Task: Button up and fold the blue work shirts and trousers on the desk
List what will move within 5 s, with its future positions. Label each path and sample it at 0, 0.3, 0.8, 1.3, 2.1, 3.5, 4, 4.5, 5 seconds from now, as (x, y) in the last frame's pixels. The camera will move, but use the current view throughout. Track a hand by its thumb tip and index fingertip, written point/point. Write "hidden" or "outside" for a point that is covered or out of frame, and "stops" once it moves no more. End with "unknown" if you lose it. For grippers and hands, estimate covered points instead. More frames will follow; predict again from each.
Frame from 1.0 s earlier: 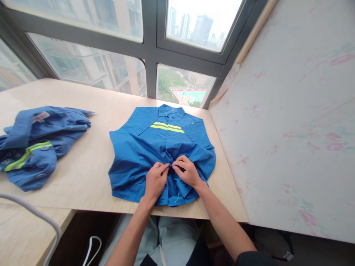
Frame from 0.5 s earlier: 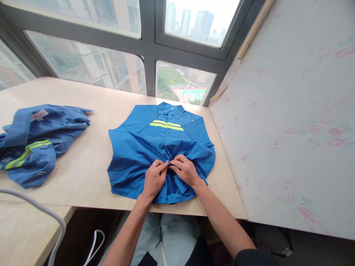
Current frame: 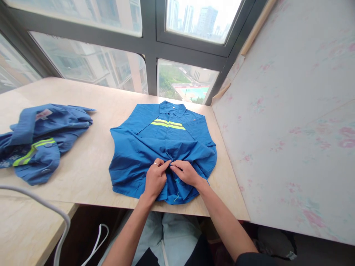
left hand: (163, 168)/(172, 161) (163, 167)/(171, 164) (152, 166)/(156, 168) (154, 164)/(151, 177) (169, 153)/(170, 150) (167, 151)/(170, 154) (167, 154)/(170, 156) (168, 150)/(164, 151) (164, 149)/(167, 144)
right hand: (171, 168)/(167, 169) (173, 168)/(170, 171) (183, 162)/(183, 165) unknown

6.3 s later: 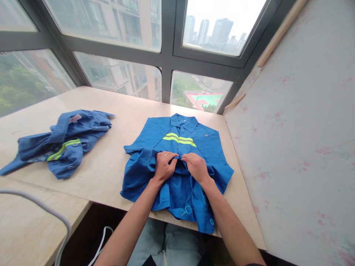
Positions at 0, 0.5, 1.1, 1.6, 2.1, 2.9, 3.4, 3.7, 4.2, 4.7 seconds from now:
bright blue work shirt with yellow reflective stripes: (179, 167) (179, 167) (177, 167) (176, 171) (175, 171) (174, 171) (174, 170) (174, 170) (174, 174) (173, 174)
left hand: (177, 158)/(179, 157) (180, 160)/(181, 159) (157, 150)/(157, 157) (174, 160)/(176, 153) (175, 154)/(176, 152) (174, 151)/(178, 152) (169, 146)/(172, 147) (159, 141)/(159, 142) (175, 153)/(174, 147) (167, 151)/(172, 145)
right hand: (183, 158)/(180, 159) (185, 158)/(182, 161) (201, 148)/(200, 152) (202, 156)/(195, 155) (181, 155)/(177, 152) (181, 151)/(177, 151) (185, 147)/(183, 148) (203, 144)/(202, 145) (195, 144)/(187, 143) (180, 150)/(179, 146)

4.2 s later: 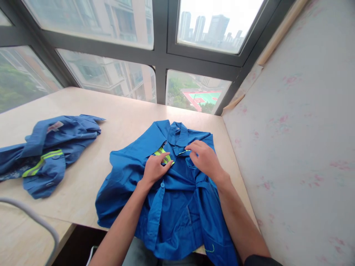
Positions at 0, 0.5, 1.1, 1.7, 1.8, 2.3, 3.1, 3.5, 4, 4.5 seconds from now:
bright blue work shirt with yellow reflective stripes: (170, 186) (169, 185) (168, 190) (169, 189) (168, 190) (168, 190) (169, 191) (168, 201) (64, 164) hidden
left hand: (171, 161)/(170, 154) (162, 160)/(168, 153) (186, 156)/(183, 144) (178, 150)/(181, 150) (178, 150)/(180, 151) (175, 149)/(178, 150) (152, 154)/(142, 146) (143, 171)/(147, 167) (15, 33)/(5, 47) outside
right hand: (192, 152)/(184, 151) (177, 157)/(176, 152) (185, 151)/(183, 147) (186, 149)/(179, 148) (184, 150)/(178, 148) (184, 149)/(180, 149) (228, 134)/(231, 133) (210, 138)/(208, 135) (207, 142)/(205, 143) (194, 149)/(193, 152)

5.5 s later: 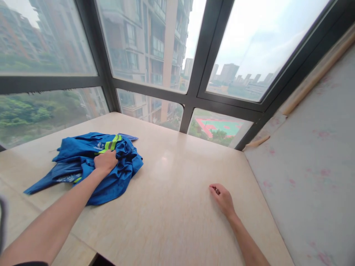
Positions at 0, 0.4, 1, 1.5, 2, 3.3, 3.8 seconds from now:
left hand: (120, 157)/(117, 156) (130, 155)/(120, 148) (200, 201)/(200, 211) (198, 218)/(193, 224) (197, 217)/(193, 224) (197, 214)/(193, 221) (196, 214)/(192, 223)
right hand: (211, 187)/(210, 188) (212, 187)/(210, 187) (234, 203)/(226, 199) (251, 218)/(245, 222) (256, 220)/(247, 227) (245, 219)/(243, 236) (245, 219)/(243, 237)

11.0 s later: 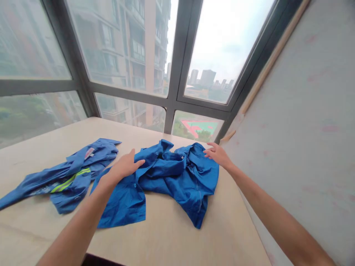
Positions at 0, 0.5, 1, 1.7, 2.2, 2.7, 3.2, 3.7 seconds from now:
bright blue work shirt with yellow reflective stripes: (164, 177) (165, 183) (161, 177) (178, 198) (174, 208) (180, 167) (175, 174) (175, 174)
left hand: (144, 160)/(134, 149) (133, 171)/(132, 174) (82, 148)/(79, 141) (153, 165)/(146, 171) (156, 166)/(147, 164) (150, 123)/(146, 120) (140, 162)/(137, 153) (157, 201)/(147, 188)
right hand: (205, 152)/(205, 144) (213, 171)/(219, 164) (239, 146)/(245, 144) (214, 167)/(214, 164) (207, 181)/(208, 182) (224, 142)/(226, 140) (205, 178)/(204, 170) (215, 203)/(214, 193)

